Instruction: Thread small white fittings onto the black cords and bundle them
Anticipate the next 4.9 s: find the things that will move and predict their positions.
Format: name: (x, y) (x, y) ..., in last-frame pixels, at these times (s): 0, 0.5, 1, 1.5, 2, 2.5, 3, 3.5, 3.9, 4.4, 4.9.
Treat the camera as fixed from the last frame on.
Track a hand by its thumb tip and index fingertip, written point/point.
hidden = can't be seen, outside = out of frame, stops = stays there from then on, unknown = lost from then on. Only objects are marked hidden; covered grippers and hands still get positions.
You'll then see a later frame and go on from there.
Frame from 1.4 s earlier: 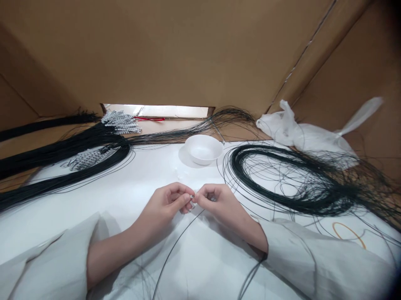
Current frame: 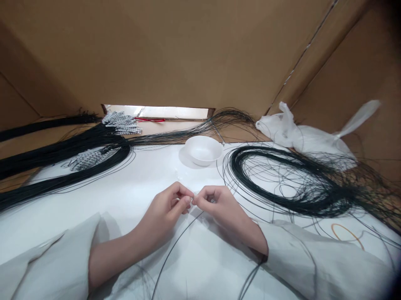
single black cord: (178, 239) (178, 240) (178, 241) (177, 241) (176, 243) (178, 248) (180, 245) (184, 241) (184, 240) (181, 244) (178, 247)
left hand: (190, 197)/(193, 202) (192, 198)/(196, 200) (189, 198)/(194, 201) (189, 197)/(193, 198) (188, 202)/(195, 203) (187, 199)/(188, 202) (170, 175)/(173, 170) (174, 170)/(183, 170) (173, 171)/(181, 173) (168, 170)/(173, 174) (190, 197)/(193, 199)
right hand: (197, 201)/(199, 210) (198, 201)/(200, 210) (198, 201)/(200, 210) (197, 200)/(200, 210) (194, 198)/(191, 208) (193, 206)/(194, 207) (198, 198)/(195, 198) (200, 188)/(201, 192) (199, 188)/(201, 193) (198, 189)/(201, 194) (199, 199)/(198, 203)

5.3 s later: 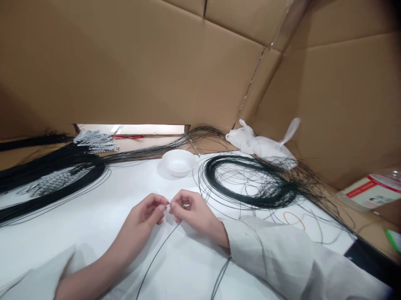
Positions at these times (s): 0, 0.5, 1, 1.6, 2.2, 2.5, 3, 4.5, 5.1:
single black cord: (160, 249) (158, 251) (156, 254) (156, 254) (156, 256) (156, 256) (155, 255) (155, 255) (151, 261)

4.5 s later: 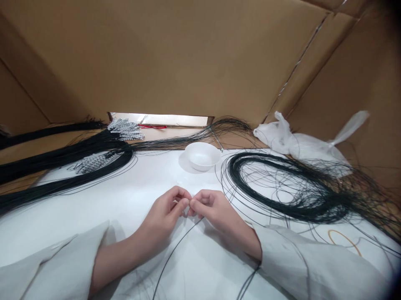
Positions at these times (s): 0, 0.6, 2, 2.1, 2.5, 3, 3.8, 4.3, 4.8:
single black cord: (176, 247) (172, 252) (180, 247) (179, 248) (172, 262) (175, 256) (176, 256) (177, 257) (181, 256)
left hand: (189, 199)/(191, 203) (184, 202)/(191, 203) (175, 176)/(178, 182) (174, 179)/(178, 182) (189, 201)/(189, 204) (186, 202)/(191, 204) (188, 204)/(193, 206) (189, 205)/(191, 206) (183, 205)/(189, 207)
right hand: (190, 203)/(190, 209) (190, 205)/(189, 206) (193, 195)/(194, 199) (194, 197)/(194, 200) (189, 209)/(191, 212) (192, 209)/(194, 211) (191, 209)/(193, 212) (190, 209)/(192, 212) (189, 207)/(189, 213)

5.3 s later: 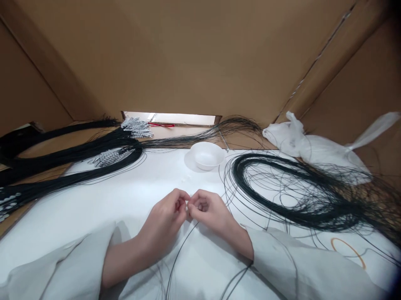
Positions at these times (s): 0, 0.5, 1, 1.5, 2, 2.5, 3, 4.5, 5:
left hand: (185, 206)/(189, 205) (176, 181)/(182, 177) (177, 180)/(181, 181) (185, 198)/(187, 200) (189, 199)/(192, 202) (189, 199)/(193, 201) (189, 199)/(193, 201) (186, 201)/(189, 196) (177, 185)/(181, 179)
right hand: (190, 209)/(189, 210) (191, 200)/(190, 203) (192, 200)/(192, 204) (192, 206)/(193, 209) (193, 205)/(193, 209) (193, 205)/(194, 209) (194, 206)/(195, 210) (189, 204)/(186, 202) (196, 207)/(191, 202)

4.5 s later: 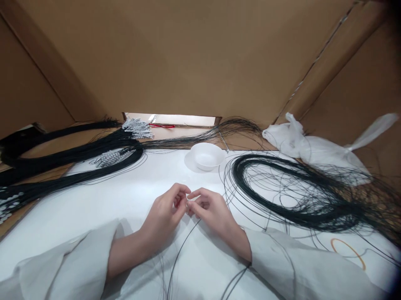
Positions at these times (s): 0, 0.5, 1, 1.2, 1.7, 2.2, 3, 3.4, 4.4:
small white fitting: hidden hidden hidden (180, 192) (187, 198) (189, 200) stops
left hand: (186, 200)/(190, 195) (178, 184)/(181, 178) (180, 181)/(182, 185) (178, 193)/(180, 194) (186, 199)/(187, 197) (188, 198)/(191, 199) (189, 199)/(190, 200) stops
right hand: (190, 203)/(186, 202) (196, 206)/(191, 201) (192, 200)/(192, 202) (192, 200)/(192, 203) (190, 205)/(190, 208) (193, 206)/(193, 206) (191, 205)/(193, 207) (191, 204)/(194, 207) (194, 206)/(193, 210)

